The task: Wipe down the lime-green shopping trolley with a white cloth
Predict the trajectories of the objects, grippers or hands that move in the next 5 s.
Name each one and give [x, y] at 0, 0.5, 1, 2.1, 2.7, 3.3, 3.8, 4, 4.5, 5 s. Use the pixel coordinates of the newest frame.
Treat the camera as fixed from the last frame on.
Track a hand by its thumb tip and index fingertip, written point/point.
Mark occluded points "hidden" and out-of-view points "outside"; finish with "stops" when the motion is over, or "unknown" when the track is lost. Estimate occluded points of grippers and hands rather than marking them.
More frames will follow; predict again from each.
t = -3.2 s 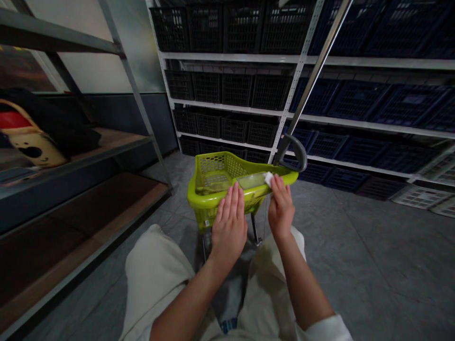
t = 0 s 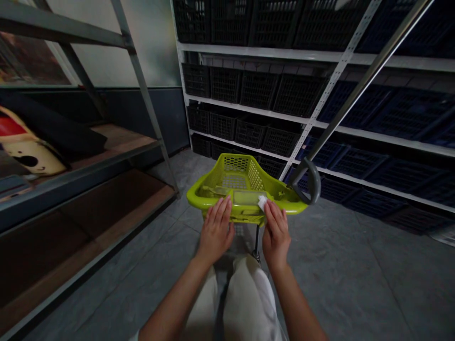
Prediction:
lime-green shopping trolley: [240, 189] [241, 192] [247, 221] [243, 255] [240, 255] [241, 256] [242, 263] [241, 265] [242, 262] [243, 261]
small white cloth: [262, 202] [266, 206] [278, 231] [299, 262] [246, 262] [303, 261] [310, 263] [253, 266] [264, 264] [293, 262]
left hand: [230, 222]/[230, 200] [229, 227]/[232, 206] [235, 257]/[240, 233] [241, 299]/[245, 280] [239, 298]/[243, 277] [241, 297]/[244, 275] [243, 299]/[245, 274] stops
right hand: [270, 223]/[267, 204] [272, 226]/[269, 209] [289, 254]/[285, 235] [294, 293]/[296, 269] [268, 303]/[260, 277] [296, 296]/[297, 264] [300, 298]/[305, 267] [274, 305]/[268, 278] [277, 302]/[272, 275] [290, 297]/[294, 269]

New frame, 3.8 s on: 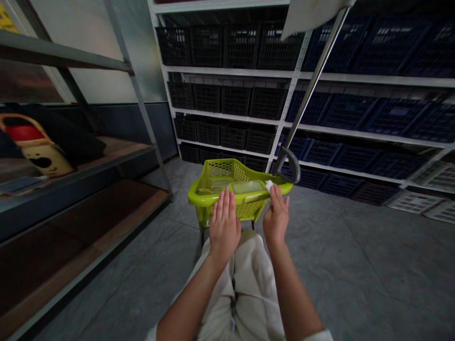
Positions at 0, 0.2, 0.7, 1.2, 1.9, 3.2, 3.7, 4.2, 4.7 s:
small white cloth: [269, 186] [237, 191] [244, 190] [260, 186] [236, 192] [256, 186] [244, 190] [240, 192] [260, 187]
right hand: [268, 210]/[265, 185] [253, 215]/[245, 191] [255, 214]/[247, 190] [262, 210]/[259, 186] [249, 215]/[244, 195] [262, 210]/[257, 188] [254, 214]/[249, 192] [252, 216]/[244, 192] [264, 210]/[261, 187]

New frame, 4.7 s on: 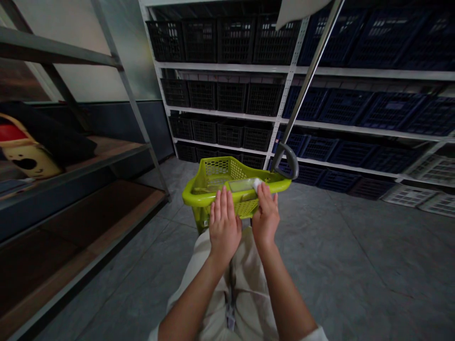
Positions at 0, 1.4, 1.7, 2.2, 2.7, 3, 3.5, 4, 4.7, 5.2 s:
small white cloth: [257, 184] [232, 188] [264, 182] [263, 183] [253, 186] [234, 192] [268, 194] [264, 192] [271, 190] [276, 189]
left hand: [234, 214]/[229, 191] [233, 214]/[230, 191] [234, 214]/[230, 190] [233, 215]/[230, 191] [230, 215]/[226, 192] [228, 218]/[223, 197] [230, 223]/[230, 197] [246, 223]/[247, 197] stops
right hand: [261, 208]/[257, 184] [242, 212]/[234, 192] [269, 200]/[265, 182] [266, 202]/[262, 183] [260, 208]/[255, 186] [247, 216]/[239, 193] [273, 215]/[268, 194] [272, 214]/[267, 193] [275, 210]/[269, 191] [277, 210]/[274, 190]

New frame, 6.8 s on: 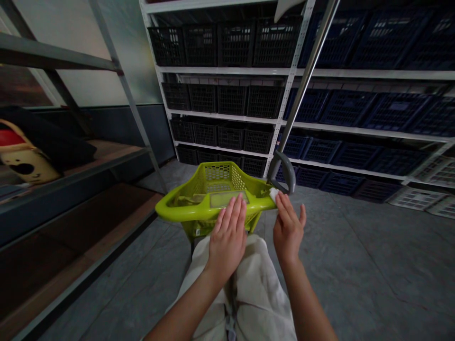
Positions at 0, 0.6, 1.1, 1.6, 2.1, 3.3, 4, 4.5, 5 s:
small white cloth: [274, 193] [249, 199] [251, 201] [267, 197] [276, 196] [257, 199] [260, 198] [250, 200] [257, 199]
right hand: [277, 216]/[271, 195] [262, 224]/[254, 203] [265, 224]/[257, 202] [275, 220]/[269, 200] [279, 219]/[274, 198] [266, 223]/[259, 203] [269, 222]/[265, 201] [262, 223]/[256, 204] [267, 221]/[260, 202]

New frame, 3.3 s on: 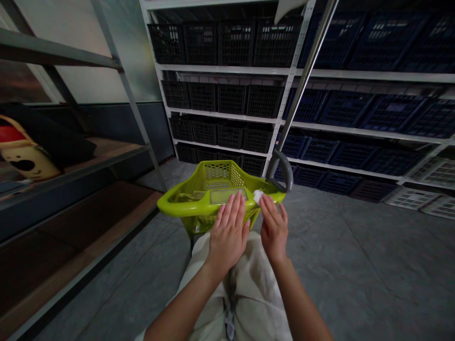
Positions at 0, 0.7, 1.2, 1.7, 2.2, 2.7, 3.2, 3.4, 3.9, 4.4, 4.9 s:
small white cloth: [258, 196] [261, 195] [251, 197] [258, 196] [270, 193] [277, 192] [270, 193] [266, 194] [280, 191] [272, 192] [254, 196]
right hand: [267, 219]/[260, 200] [269, 218]/[266, 198] [263, 219]/[258, 200] [267, 217]/[261, 199] [274, 215]/[270, 196] [278, 212]/[275, 193] [274, 214]/[271, 195] [272, 215]/[267, 197] [279, 214]/[277, 194] [274, 215]/[273, 195] [266, 218]/[262, 199]

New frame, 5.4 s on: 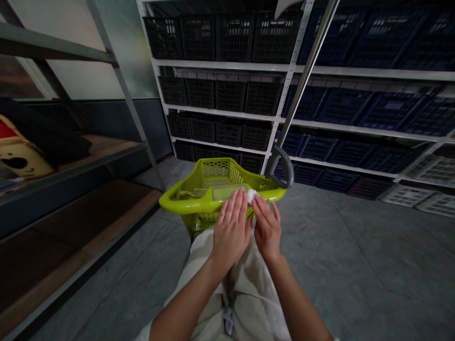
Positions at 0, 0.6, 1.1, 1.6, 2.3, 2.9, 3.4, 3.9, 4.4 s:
small white cloth: [252, 195] [279, 190] [274, 190] [254, 195] [280, 189] [256, 196] [275, 192] [283, 194] [274, 182]
right hand: [262, 216]/[257, 198] [280, 211]/[277, 193] [276, 212]/[274, 194] [265, 215]/[262, 198] [279, 212]/[280, 194] [267, 217]/[263, 199] [277, 216]/[274, 198] [281, 214]/[282, 197] [284, 190]/[275, 182]

